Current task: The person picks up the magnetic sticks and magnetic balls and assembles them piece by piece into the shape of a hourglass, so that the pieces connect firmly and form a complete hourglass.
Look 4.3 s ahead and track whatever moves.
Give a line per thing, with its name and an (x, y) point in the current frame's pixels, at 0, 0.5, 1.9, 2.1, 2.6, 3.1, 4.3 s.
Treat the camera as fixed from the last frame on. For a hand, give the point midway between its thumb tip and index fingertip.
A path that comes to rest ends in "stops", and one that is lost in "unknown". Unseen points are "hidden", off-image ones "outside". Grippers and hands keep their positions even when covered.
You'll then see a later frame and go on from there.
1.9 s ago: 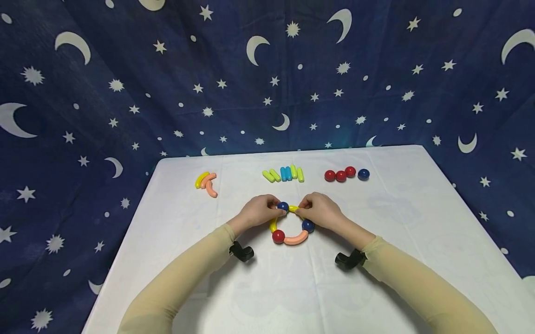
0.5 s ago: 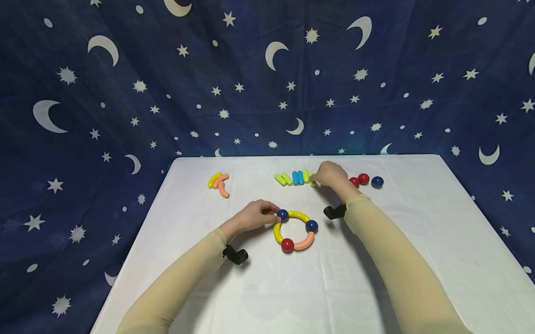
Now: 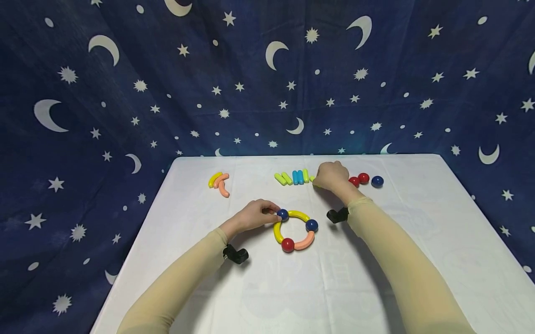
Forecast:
lime green magnetic stick: (314, 180) (300, 186) (286, 204) stops
right hand: (321, 183) (301, 188) (288, 205) (295, 196) (310, 172) (312, 175) (317, 176)

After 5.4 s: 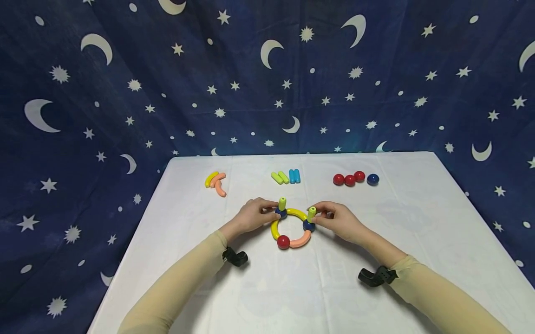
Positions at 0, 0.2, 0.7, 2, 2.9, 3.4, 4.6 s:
lime green magnetic stick: (282, 203) (280, 203) (273, 204) (276, 227) stops
lime green magnetic stick: (312, 214) (307, 211) (300, 204) (273, 201) stops
light blue magnetic stick: (297, 175) (297, 175) (297, 175) (297, 175) (299, 177) (303, 182) (300, 207)
left hand: (281, 212) (279, 212) (272, 214) (272, 210) (270, 214) stops
right hand: (312, 216) (309, 212) (307, 229) (300, 184) (304, 176) (309, 185) (302, 207)

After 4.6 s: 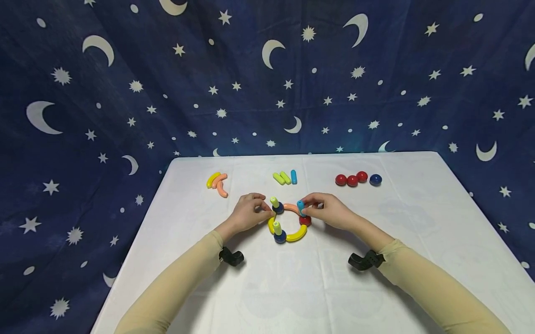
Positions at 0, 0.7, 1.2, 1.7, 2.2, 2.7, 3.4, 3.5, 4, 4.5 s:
lime green magnetic stick: (275, 202) (275, 202) (275, 202) (275, 202) (275, 202) (274, 201) (283, 199) (284, 199) stops
dark blue magnetic ball: (375, 180) (375, 180) (375, 180) (376, 180) (376, 180) (378, 175) (306, 183) (298, 186) (289, 192) (290, 192)
left hand: (272, 215) (273, 214) (273, 214) (273, 214) (273, 208) (278, 202) (287, 199) (288, 199) stops
right hand: (304, 208) (365, 181) (389, 175) (381, 178) (381, 180) (382, 175) (308, 185) (300, 188) (292, 193) (299, 201)

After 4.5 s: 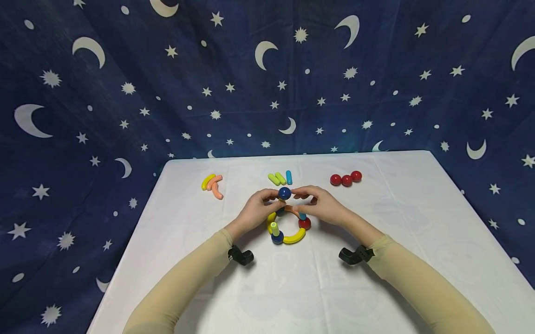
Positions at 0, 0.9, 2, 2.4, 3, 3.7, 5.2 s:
lime green magnetic stick: (275, 229) (275, 229) (277, 226) (280, 224) (281, 225) (279, 219) (277, 205)
lime green magnetic stick: (282, 202) hidden (283, 206) (282, 207) hidden hidden (296, 202)
light blue magnetic stick: (303, 215) (297, 211) (297, 214) (298, 217) (296, 218) (294, 220) (288, 215)
dark blue magnetic ball: (284, 193) (292, 202) (291, 201) (290, 205) (285, 210) (285, 208) (286, 201)
left hand: (286, 201) (291, 205) (280, 226) (283, 223) (284, 224) (283, 224) (280, 207)
right hand: (294, 201) (298, 214) (296, 202) (293, 206) (288, 211) (290, 209) (300, 197)

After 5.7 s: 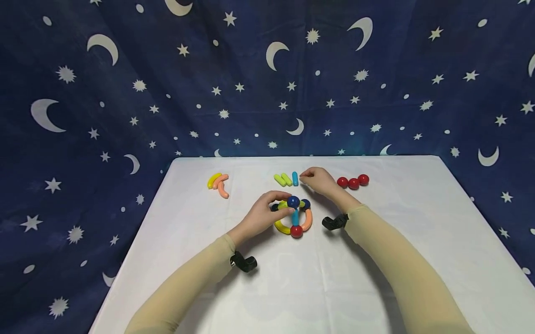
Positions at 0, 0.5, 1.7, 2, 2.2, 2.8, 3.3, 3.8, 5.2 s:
light blue magnetic stick: (295, 178) (294, 178) (297, 177) (298, 178) (299, 176) (300, 171) (294, 184) (293, 184) (282, 188)
right hand: (302, 178) (298, 176) (300, 180) (301, 179) (301, 177) (302, 172) (296, 184) (294, 186) (292, 177)

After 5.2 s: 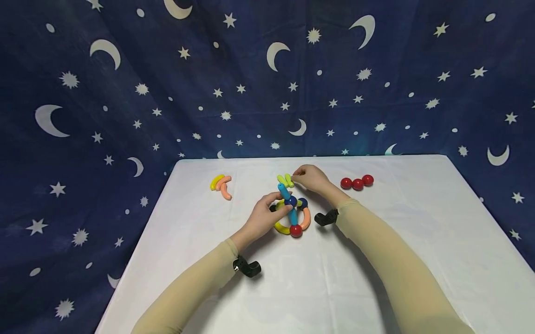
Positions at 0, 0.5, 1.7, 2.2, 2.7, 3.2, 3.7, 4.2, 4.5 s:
lime green magnetic stick: (289, 180) (293, 182) (300, 190) stops
right hand: (295, 178) (295, 179) (302, 192) (300, 196) (300, 196) (307, 198) (374, 173) stops

